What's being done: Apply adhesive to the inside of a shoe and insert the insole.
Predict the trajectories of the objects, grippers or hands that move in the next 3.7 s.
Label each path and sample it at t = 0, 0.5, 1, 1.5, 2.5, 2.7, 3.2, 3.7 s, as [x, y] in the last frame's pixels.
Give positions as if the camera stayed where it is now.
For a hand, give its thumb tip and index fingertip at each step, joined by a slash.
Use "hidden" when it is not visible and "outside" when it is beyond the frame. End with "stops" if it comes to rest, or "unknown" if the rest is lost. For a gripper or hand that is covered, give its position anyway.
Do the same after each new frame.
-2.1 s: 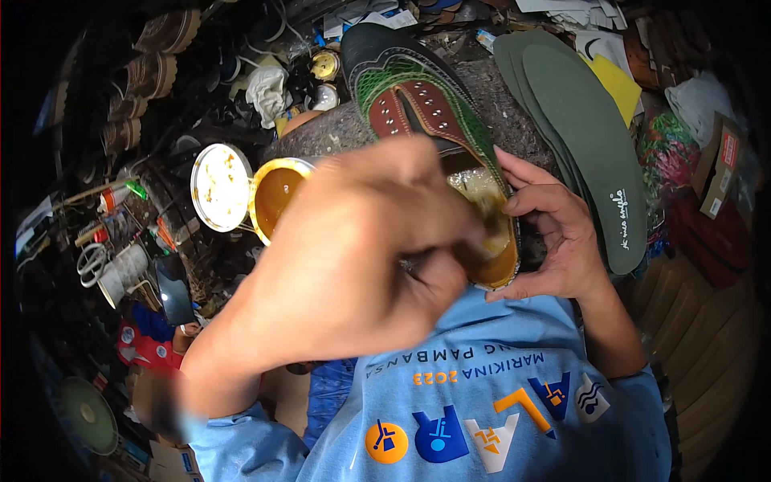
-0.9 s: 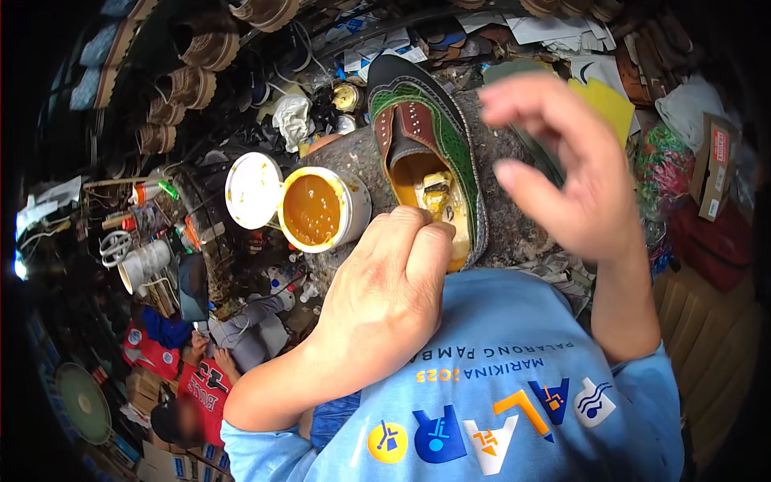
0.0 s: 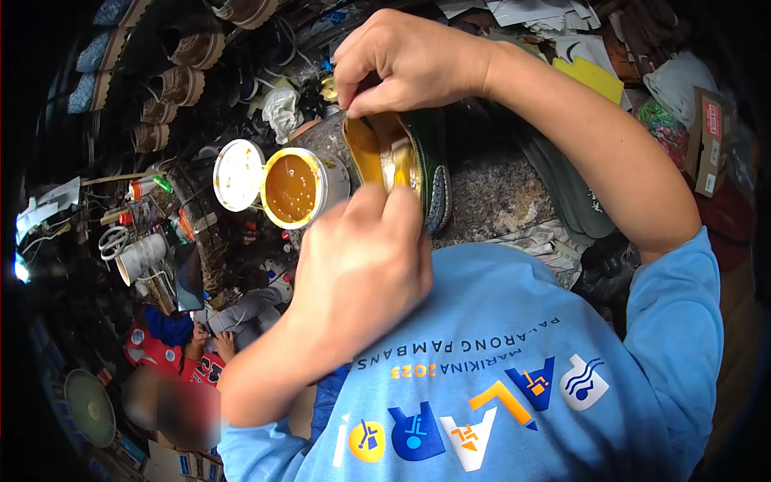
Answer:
green, brown and black brogue shoe: [398, 145] [406, 144] [411, 135] [421, 146] [440, 204] [365, 102] [442, 189] [404, 141]
yellow-handled glue brush: [400, 175] [374, 140] [387, 138] hidden hidden hidden hidden [389, 145]
left hand: [399, 210]/[390, 203] [391, 191]/[377, 183] [387, 190]/[384, 174] [379, 138]/[377, 144] [389, 171]/[383, 171] [395, 193]/[389, 192] [399, 144]/[394, 142] [391, 197]/[387, 187]
right hand: [343, 115]/[341, 111] [354, 115]/[348, 105] [354, 116]/[348, 108] [359, 105]/[353, 98] [392, 94]/[386, 88] [388, 98]/[379, 90] [365, 108]/[360, 103] [371, 111]/[364, 105]

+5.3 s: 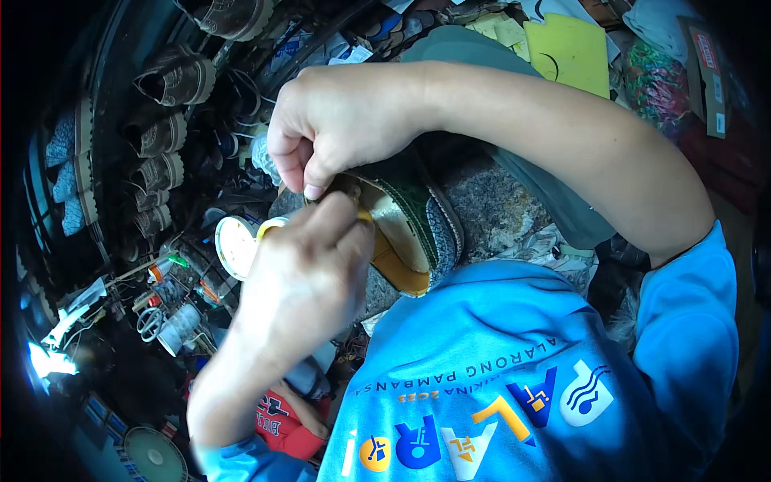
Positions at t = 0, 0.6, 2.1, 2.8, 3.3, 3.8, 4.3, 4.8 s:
green, brown and black brogue shoe: [398, 211] [374, 221] [359, 201] [468, 245] [468, 260] [342, 116] [385, 145] [360, 156]
yellow-handled glue brush: [361, 214] [206, 386] [244, 257] stops
dark green insole with white script: [536, 175] [536, 175] [142, 86] [253, 134] [318, 145] [346, 163] [350, 160] [377, 227]
left hand: [343, 255]/[364, 234] [178, 434]/[175, 407] [184, 283]/[127, 213] [346, 273]/[329, 262] [383, 281]/[368, 270] [406, 266]/[395, 267] [249, 177]/[251, 76] [294, 325]/[343, 291]
right hand: [319, 196]/[302, 191] [318, 198]/[309, 194] [438, 308]/[434, 254] [475, 273]/[476, 223] [470, 283]/[482, 235] [457, 290]/[457, 288] [433, 274]/[421, 264] [411, 271]/[405, 255]

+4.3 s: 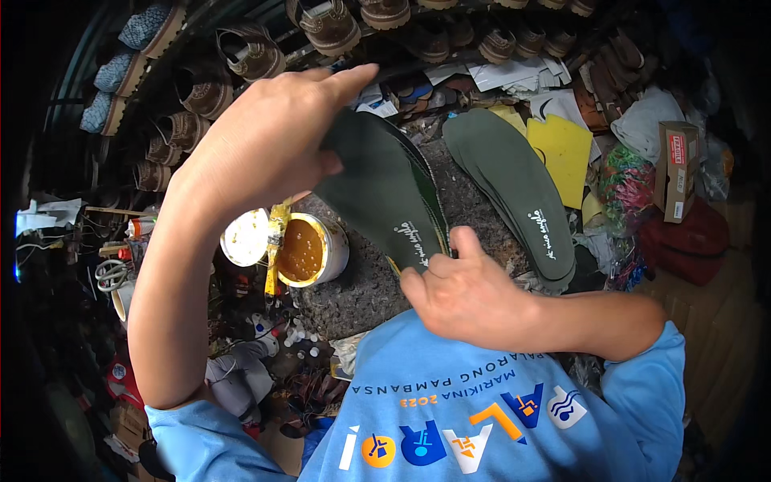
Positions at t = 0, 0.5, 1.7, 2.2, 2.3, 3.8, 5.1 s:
green, brown and black brogue shoe: [424, 181] [394, 186] [388, 185] [392, 174] [396, 176] stops
dark green insole with white script: [383, 187] [389, 250] [396, 224] hidden hidden hidden hidden
left hand: [323, 159]/[367, 85] [326, 294]/[381, 274] [449, 286]/[401, 247] [462, 221]/[408, 241] [422, 233]/[395, 241] [404, 210]/[395, 216] [398, 187]/[391, 188]
right hand: [432, 294]/[425, 283] [410, 292]/[407, 278] [401, 300]/[397, 290] [405, 282]/[394, 263] [403, 288]/[397, 276] [414, 287]/[412, 287] [403, 287]/[404, 285]

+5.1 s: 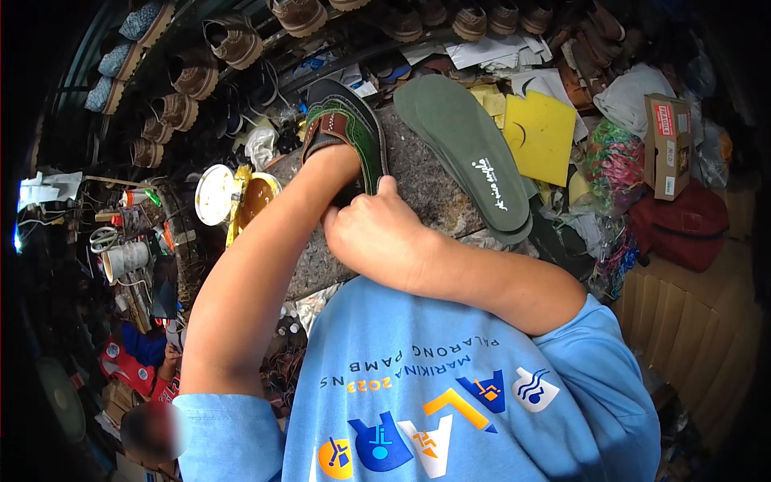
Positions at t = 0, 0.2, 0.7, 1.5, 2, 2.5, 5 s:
green, brown and black brogue shoe: [349, 142] [351, 141] [353, 144] [352, 141] [329, 150] [348, 147] [351, 146]
dark green insole with white script: hidden hidden [350, 181] [344, 182] [339, 184] [365, 182] hidden
left hand: [363, 157]/[358, 159] [358, 146]/[354, 146] [346, 134]/[344, 134] [341, 199]/[347, 197] [321, 244]/[342, 202] [356, 242]/[353, 244] [350, 193]/[349, 195]
right hand: [351, 242]/[352, 240] [344, 230]/[345, 227] [347, 233]/[348, 231] [355, 240]/[347, 225] [385, 210]/[369, 188] [403, 201]/[411, 195] [362, 242]/[361, 234]

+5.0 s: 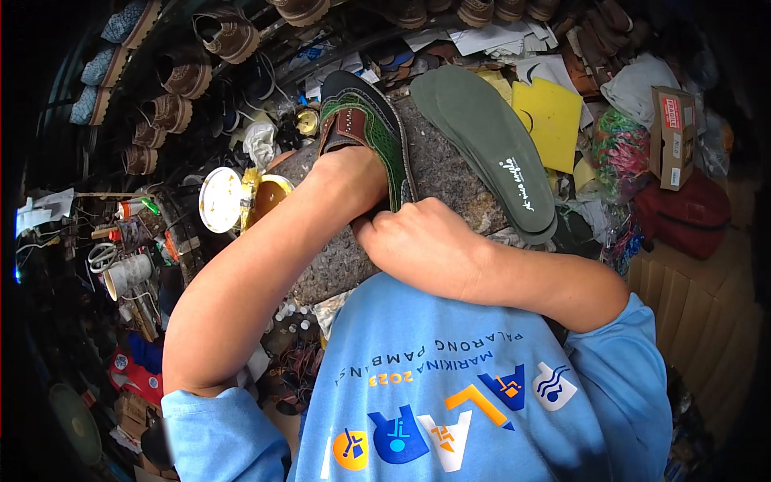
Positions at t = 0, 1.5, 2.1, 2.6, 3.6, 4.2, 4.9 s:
green, brown and black brogue shoe: [367, 142] [366, 161] [368, 168] [366, 164] [366, 166] [360, 159] [356, 160]
yellow-handled glue brush: [248, 200] [193, 252] [222, 229] [132, 258] [352, 235] [378, 197] [374, 199]
left hand: [367, 191]/[365, 192] [160, 268]/[165, 264] [176, 231]/[189, 240] [92, 285]/[108, 277] [338, 260]/[335, 242] [371, 232]/[367, 213] [357, 227]/[363, 209]
right hand: [387, 245]/[385, 237] [431, 253]/[431, 249] [379, 154]/[365, 146] [380, 148]/[361, 153] [386, 147]/[357, 155] [402, 146]/[363, 153] [387, 148]/[350, 158]

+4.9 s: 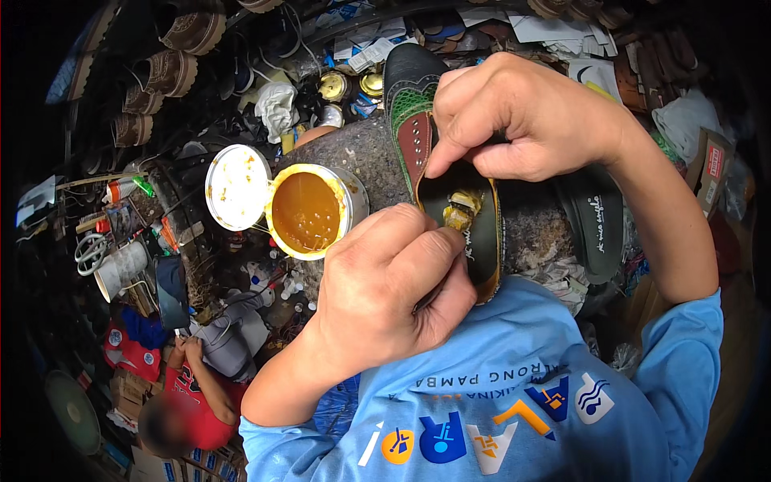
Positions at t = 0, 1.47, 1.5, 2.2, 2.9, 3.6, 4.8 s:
green, brown and black brogue shoe: [443, 171] [443, 163] [443, 159] [446, 176] [440, 176] [455, 183] [456, 183]
yellow-handled glue brush: [455, 222] [433, 225] [435, 219] [438, 220] [436, 241] [434, 261] [461, 266]
left hand: [443, 264]/[459, 247] [442, 224]/[445, 219] [441, 218]/[445, 213] [453, 210]/[442, 221] [465, 270]/[470, 264] [430, 276]/[457, 255] [447, 334]/[474, 305]
right hand: [487, 165]/[439, 170] [493, 157]/[454, 163] [494, 156]/[454, 162] [483, 160]/[449, 165] [484, 161]/[453, 167] [474, 161]/[438, 166] [451, 161]/[417, 166]

